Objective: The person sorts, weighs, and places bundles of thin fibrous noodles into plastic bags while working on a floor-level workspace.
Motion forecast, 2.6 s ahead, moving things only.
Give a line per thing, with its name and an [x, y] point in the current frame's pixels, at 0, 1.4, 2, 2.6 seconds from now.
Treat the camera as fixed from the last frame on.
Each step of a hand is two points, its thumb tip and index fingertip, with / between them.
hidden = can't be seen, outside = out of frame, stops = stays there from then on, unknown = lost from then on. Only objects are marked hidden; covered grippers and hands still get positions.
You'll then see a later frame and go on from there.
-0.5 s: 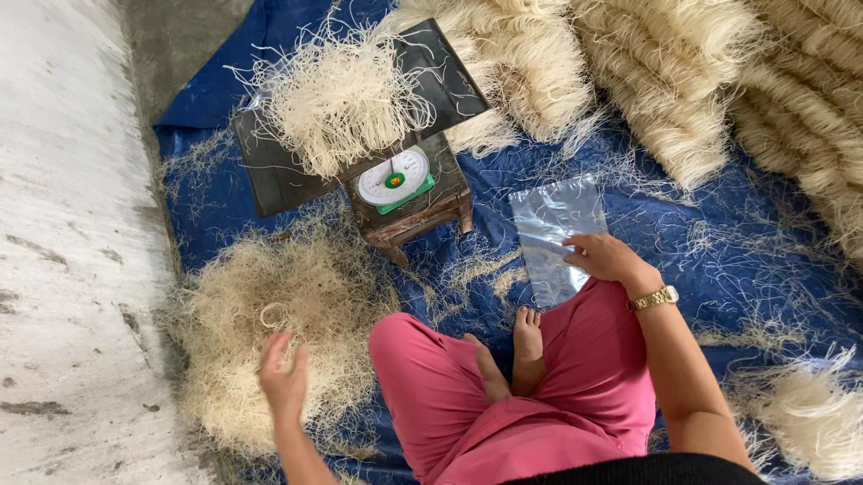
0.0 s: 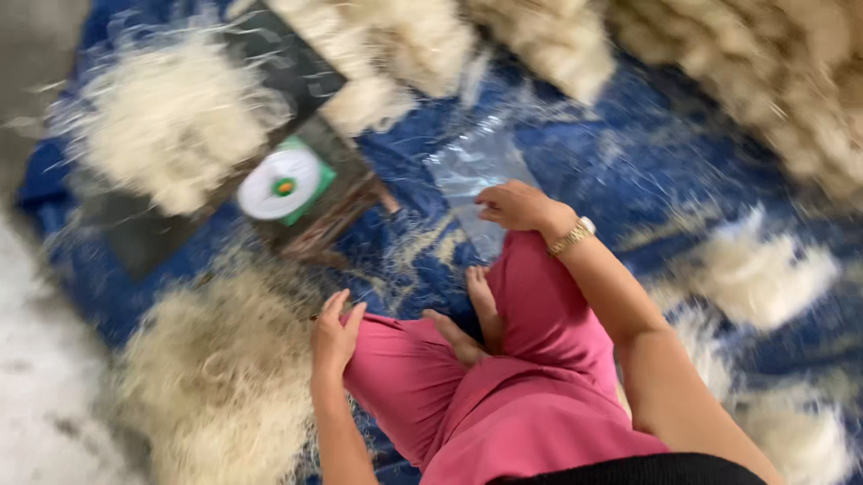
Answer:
left hand: [363, 312]/[347, 298] [411, 114]/[409, 103] [426, 88]/[420, 65] [415, 56]/[427, 52]
right hand: [480, 221]/[475, 212] [444, 98]/[468, 89] [426, 82]/[442, 66] [429, 66]/[436, 80]

